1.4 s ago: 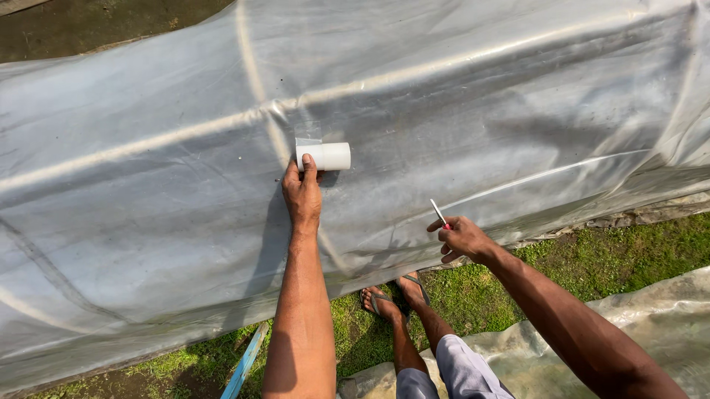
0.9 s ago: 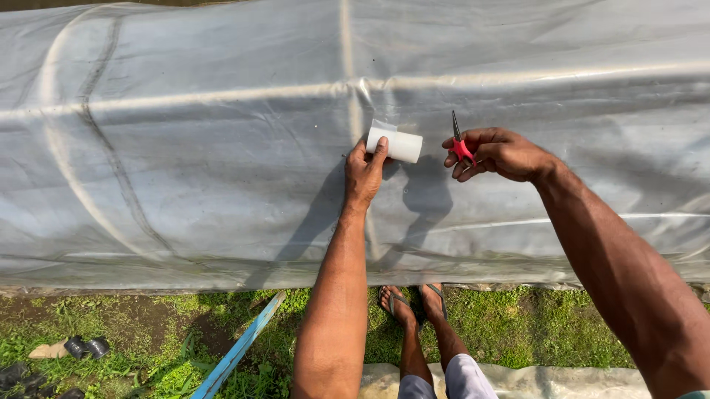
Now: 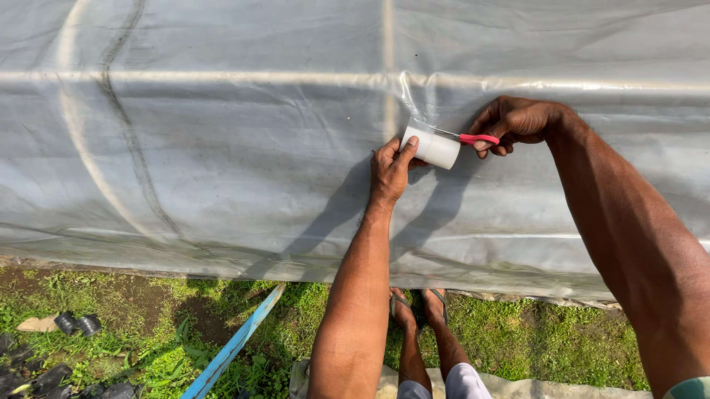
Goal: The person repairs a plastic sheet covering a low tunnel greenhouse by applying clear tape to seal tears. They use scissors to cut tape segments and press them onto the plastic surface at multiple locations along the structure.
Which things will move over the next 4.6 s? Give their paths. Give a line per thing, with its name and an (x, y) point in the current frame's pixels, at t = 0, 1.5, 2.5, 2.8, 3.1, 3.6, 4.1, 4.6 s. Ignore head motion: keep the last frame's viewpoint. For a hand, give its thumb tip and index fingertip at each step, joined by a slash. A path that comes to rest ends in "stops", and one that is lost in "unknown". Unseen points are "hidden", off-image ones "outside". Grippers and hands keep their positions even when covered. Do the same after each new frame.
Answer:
roll of clear tape: (430, 146) (433, 147) (429, 156) (422, 160) stops
red-handled scissors: (466, 137) (454, 134) (466, 101) (468, 94) (491, 116) (463, 97) (460, 103) (484, 82)
left hand: (415, 137)/(422, 144) (417, 138)/(425, 146) (407, 144)/(416, 155) (400, 149)/(411, 156) (398, 149)/(410, 157) (400, 150)/(412, 156) (398, 150)/(410, 157) (403, 148)/(412, 160)
right hand: (479, 148)/(475, 146) (466, 146)/(457, 139) (469, 122)/(462, 110) (456, 116)/(464, 100) (454, 118)/(468, 118) (427, 117)/(451, 127) (422, 125)/(450, 126) (439, 103)/(463, 109)

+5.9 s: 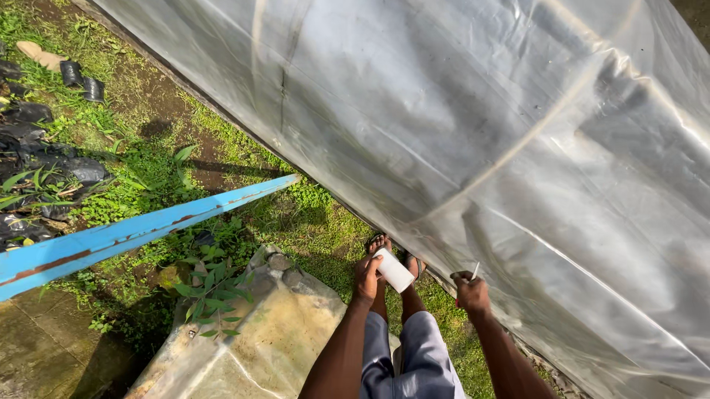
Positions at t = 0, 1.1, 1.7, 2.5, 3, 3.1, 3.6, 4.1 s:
roll of clear tape: (393, 270) (361, 354) (320, 361) (222, 326) (115, 233) (92, 215) (2, 132) outside
red-handled scissors: (473, 277) (452, 318) (406, 299) (267, 272) (198, 184) (187, 171) (138, 108) (42, 17)
left hand: (380, 255)/(387, 254) (338, 350)/(350, 343) (300, 359)/(312, 353) (202, 324)/(215, 321) (92, 231)/(113, 228) (69, 213)/(89, 208) outside outside
right hand: (454, 271)/(452, 274) (436, 324)/(441, 324) (394, 310)/(406, 313) (253, 278)/(269, 287) (183, 191)/(194, 197) (169, 172)/(181, 181) (120, 107)/(136, 128) (21, 13)/(41, 39)

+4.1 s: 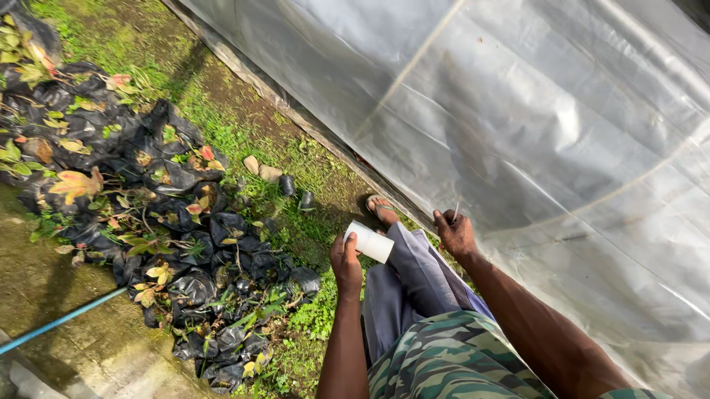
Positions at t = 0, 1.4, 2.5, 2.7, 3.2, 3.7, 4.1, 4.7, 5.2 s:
roll of clear tape: (369, 242) (211, 36) outside outside outside outside outside outside outside
red-handled scissors: (455, 216) (324, 43) outside outside outside outside outside outside outside
left hand: (351, 234)/(358, 232) (191, 18)/(205, 28) outside outside outside outside outside outside outside
right hand: (435, 212)/(436, 226) (308, 31)/(312, 52) outside outside outside outside outside outside outside

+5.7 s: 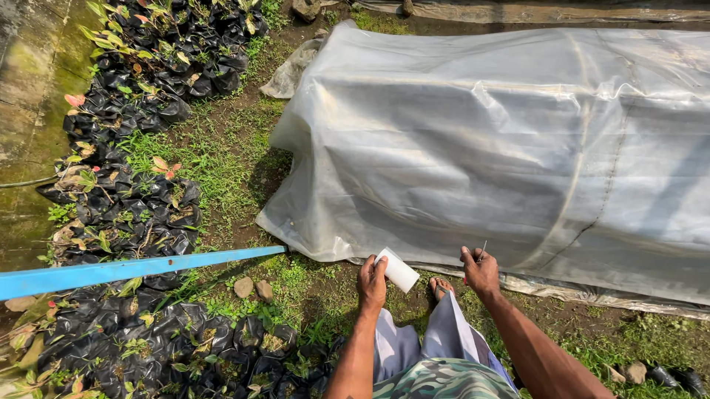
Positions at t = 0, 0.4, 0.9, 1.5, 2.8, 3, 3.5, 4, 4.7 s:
roll of clear tape: (397, 269) (357, 262) (360, 270) (358, 277) (382, 274) (388, 278) (370, 304) (331, 322) (235, 348)
red-handled scissors: (481, 254) (434, 259) (438, 264) (444, 270) (452, 286) (460, 291) (463, 286) (416, 264) (315, 280)
left hand: (384, 257)/(383, 261) (345, 250)/(350, 255) (349, 257)/(351, 267) (346, 265)/(354, 265) (371, 258)/(375, 266) (380, 263)/(383, 271) (356, 292)/(361, 291) (314, 319)/(324, 317) (216, 349)/(231, 347)
right hand: (464, 249)/(464, 262) (418, 253)/(417, 265) (421, 257)/(419, 268) (427, 261)/(426, 273) (437, 274)/(437, 289) (446, 281)/(445, 293) (445, 286)/(447, 294) (404, 276)/(413, 283) (308, 291)/(316, 289)

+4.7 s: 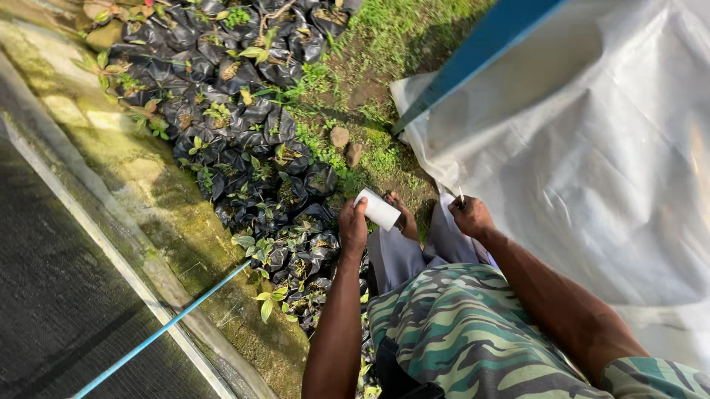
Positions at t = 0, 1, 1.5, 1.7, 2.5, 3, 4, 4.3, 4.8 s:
roll of clear tape: (377, 209) (302, 121) outside outside outside outside outside outside outside
red-handled scissors: (461, 201) (364, 42) (430, 24) (425, 24) outside outside outside outside outside
left hand: (363, 199)/(370, 204) (281, 106)/(289, 111) outside outside outside outside outside outside outside
right hand: (450, 205)/(453, 208) (348, 46)/(358, 52) (411, 18)/(415, 36) (407, 14)/(409, 34) outside/(407, 2) outside outside outside outside

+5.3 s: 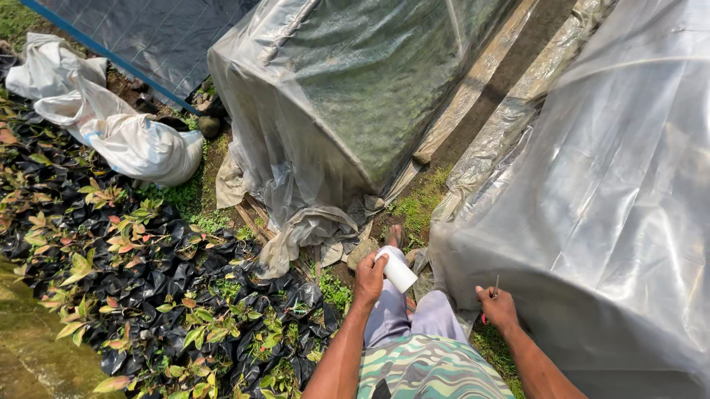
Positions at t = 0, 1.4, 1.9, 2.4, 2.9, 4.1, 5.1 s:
roll of clear tape: (396, 269) (399, 140) (434, 88) (444, 55) (431, 53) (403, 60) (367, 16)
red-handled scissors: (494, 293) (448, 142) (453, 70) (464, 43) (444, 35) (413, 37) (393, 4)
left hand: (385, 255)/(390, 259) (390, 127)/(390, 139) (422, 78)/(420, 91) (437, 39)/(434, 51) (422, 38)/(420, 51) (396, 47)/(390, 50) (375, 10)/(357, 12)
right hand: (474, 282)/(477, 298) (430, 140)/(429, 150) (439, 77)/(439, 86) (449, 51)/(452, 56) (430, 43)/(434, 51) (404, 50)/(408, 52) (381, 14)/(387, 15)

